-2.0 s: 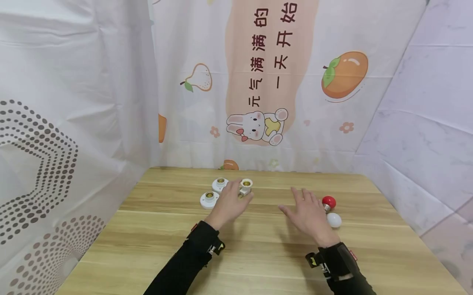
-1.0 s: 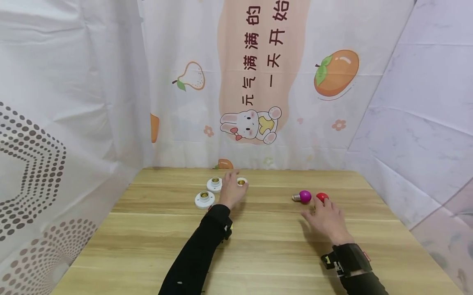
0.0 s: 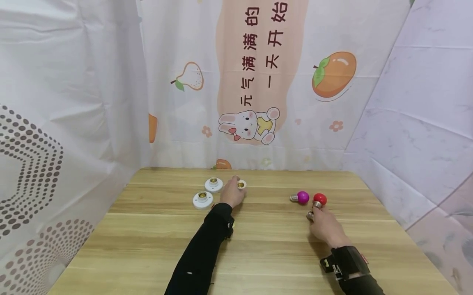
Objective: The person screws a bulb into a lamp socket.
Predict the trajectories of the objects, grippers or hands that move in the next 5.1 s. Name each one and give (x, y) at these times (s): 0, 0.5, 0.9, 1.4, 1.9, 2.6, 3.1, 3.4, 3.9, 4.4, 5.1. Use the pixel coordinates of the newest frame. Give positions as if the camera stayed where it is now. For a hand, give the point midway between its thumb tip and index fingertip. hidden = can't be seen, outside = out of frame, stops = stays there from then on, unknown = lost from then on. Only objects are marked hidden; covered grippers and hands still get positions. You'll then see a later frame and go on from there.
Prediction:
white plug-in lamp socket: (241, 185) (241, 189) (239, 193) (243, 200) (246, 207) (243, 210) (244, 212) (246, 214) (249, 218) stops
white light bulb: (313, 216) (311, 218) (307, 219) (297, 217) (287, 215) (278, 209) (278, 207) (277, 207) (271, 206) (264, 210) (260, 216)
left hand: (247, 185) (247, 190) (245, 193) (250, 202) (254, 209) (254, 212) (254, 214) (255, 216) (257, 221) (258, 224) (260, 226)
right hand: (318, 219) (317, 222) (312, 224) (300, 219) (291, 216) (280, 211) (279, 207) (278, 207) (273, 207) (266, 214) (262, 219)

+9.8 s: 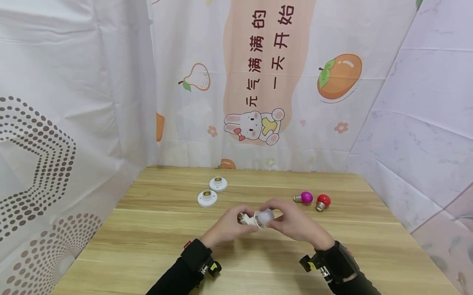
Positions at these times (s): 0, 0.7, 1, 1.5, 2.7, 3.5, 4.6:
right hand: (268, 220) (268, 223) (268, 224) (267, 223) (266, 215) (268, 210) (268, 220)

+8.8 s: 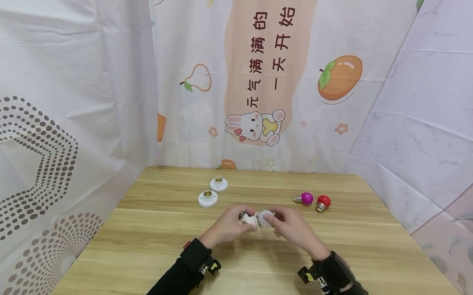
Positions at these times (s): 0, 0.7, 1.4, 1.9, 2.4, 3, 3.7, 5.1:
right hand: (268, 215) (266, 217) (268, 222) (267, 220) (266, 218) (266, 217) (268, 225) (267, 222)

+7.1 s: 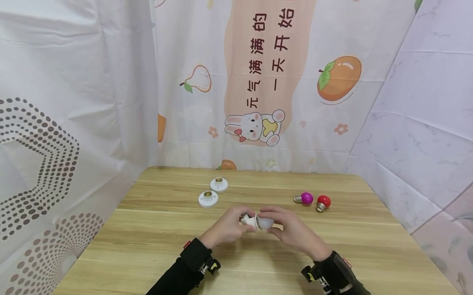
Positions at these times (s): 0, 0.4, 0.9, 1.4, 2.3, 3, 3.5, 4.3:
white light bulb: (265, 222) (265, 222) (265, 223) (265, 222) (266, 221) (267, 221) (267, 220) (261, 210)

